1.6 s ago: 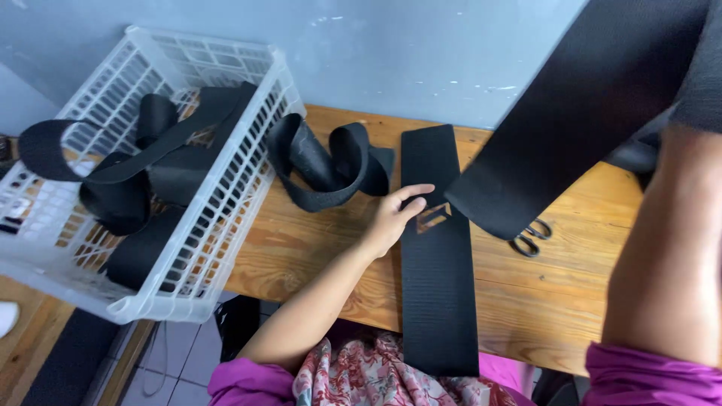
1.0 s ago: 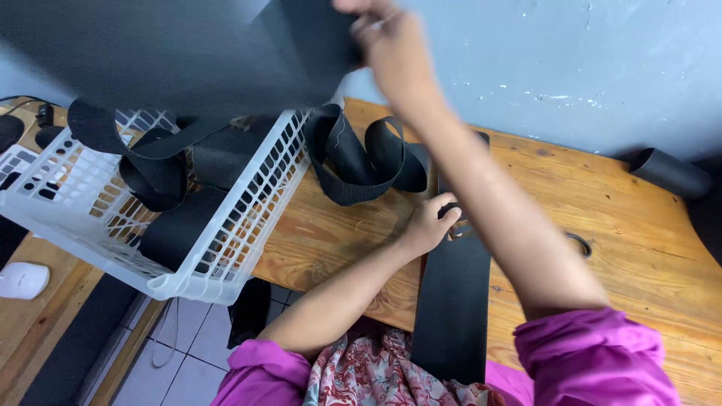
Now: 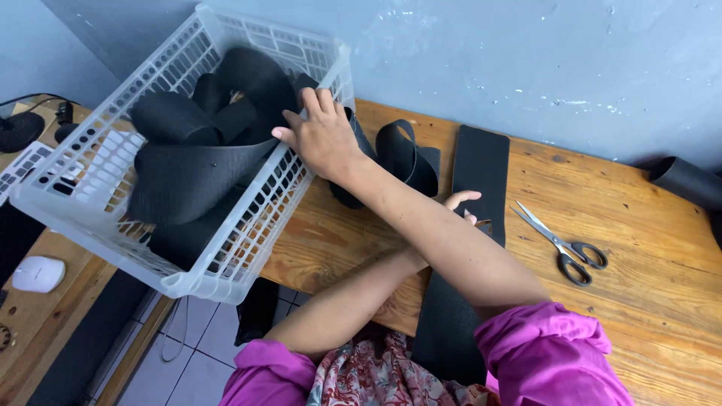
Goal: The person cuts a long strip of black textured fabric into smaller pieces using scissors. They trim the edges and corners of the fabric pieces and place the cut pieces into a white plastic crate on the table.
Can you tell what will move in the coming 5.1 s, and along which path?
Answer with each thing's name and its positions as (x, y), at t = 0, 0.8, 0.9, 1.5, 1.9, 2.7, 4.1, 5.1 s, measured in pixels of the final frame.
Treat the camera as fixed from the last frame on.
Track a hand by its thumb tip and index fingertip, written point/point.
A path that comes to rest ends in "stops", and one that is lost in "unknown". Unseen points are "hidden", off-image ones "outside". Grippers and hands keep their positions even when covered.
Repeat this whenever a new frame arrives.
wide black fabric strip: (197, 164) (219, 122) stops
long curled black fabric strip: (389, 160) (389, 160) (389, 160) (487, 151) (508, 174) (505, 233) (524, 270) (573, 304)
flat black template with cutout: (472, 242) (472, 242) (472, 242) (493, 255) (528, 250) (586, 187) (597, 214) (545, 213)
left hand: (470, 215)/(466, 189) (479, 209)/(450, 167) (477, 216)/(459, 177) (469, 207)/(470, 207) (479, 186)/(459, 158) (481, 192)/(492, 167) (487, 200)/(498, 165) (467, 204)/(467, 216)
right hand: (274, 133)/(288, 115) (370, 141)/(371, 106) (392, 159)/(394, 116) (576, 144)/(599, 114) (612, 165)/(635, 143) (595, 177)/(583, 190) (622, 178)/(623, 171) (533, 201)/(557, 157)

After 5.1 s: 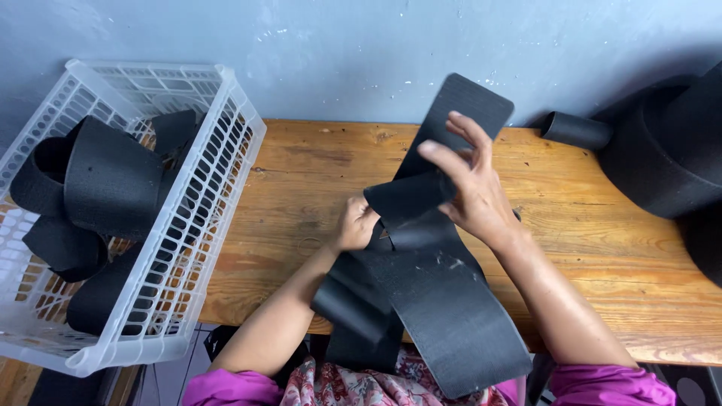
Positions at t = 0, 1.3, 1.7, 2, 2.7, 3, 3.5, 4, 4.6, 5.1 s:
long curled black fabric strip: (429, 276) (447, 265) (442, 261) (454, 241) (451, 232) (442, 245) (434, 229) (391, 254) (397, 266) (406, 267)
flat black template with cutout: (412, 197) (393, 218) (394, 218) (410, 189) (428, 165) (436, 163) (411, 184) (448, 172) (414, 202) (407, 212)
left hand: (383, 199)/(387, 211) (401, 211)/(404, 201) (396, 204)/(405, 197) (420, 233)/(417, 208) (391, 335)/(417, 257) (365, 309)/(373, 249) (281, 324)/(270, 243) (225, 342)/(233, 369) (277, 339)/(271, 329) (364, 307)/(352, 275)
right hand: (422, 185)/(420, 142) (464, 111)/(479, 103) (481, 82)/(490, 87) (501, 40)/(520, 47) outside/(598, 18) (593, 8)/(603, 1) (592, 38)/(612, 38) (592, 92)/(602, 103) (546, 140)/(552, 151) (542, 144)/(543, 153)

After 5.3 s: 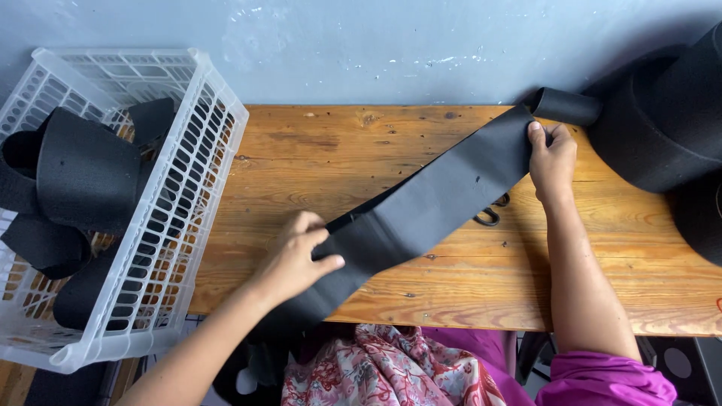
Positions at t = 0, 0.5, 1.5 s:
flat black template with cutout: (389, 193) (389, 188) (408, 173)
left hand: (339, 262)/(326, 247) (323, 264)/(315, 228) (312, 256)/(312, 224)
right hand: (537, 124)/(537, 135) (526, 127)/(529, 136) (560, 121)/(567, 106)

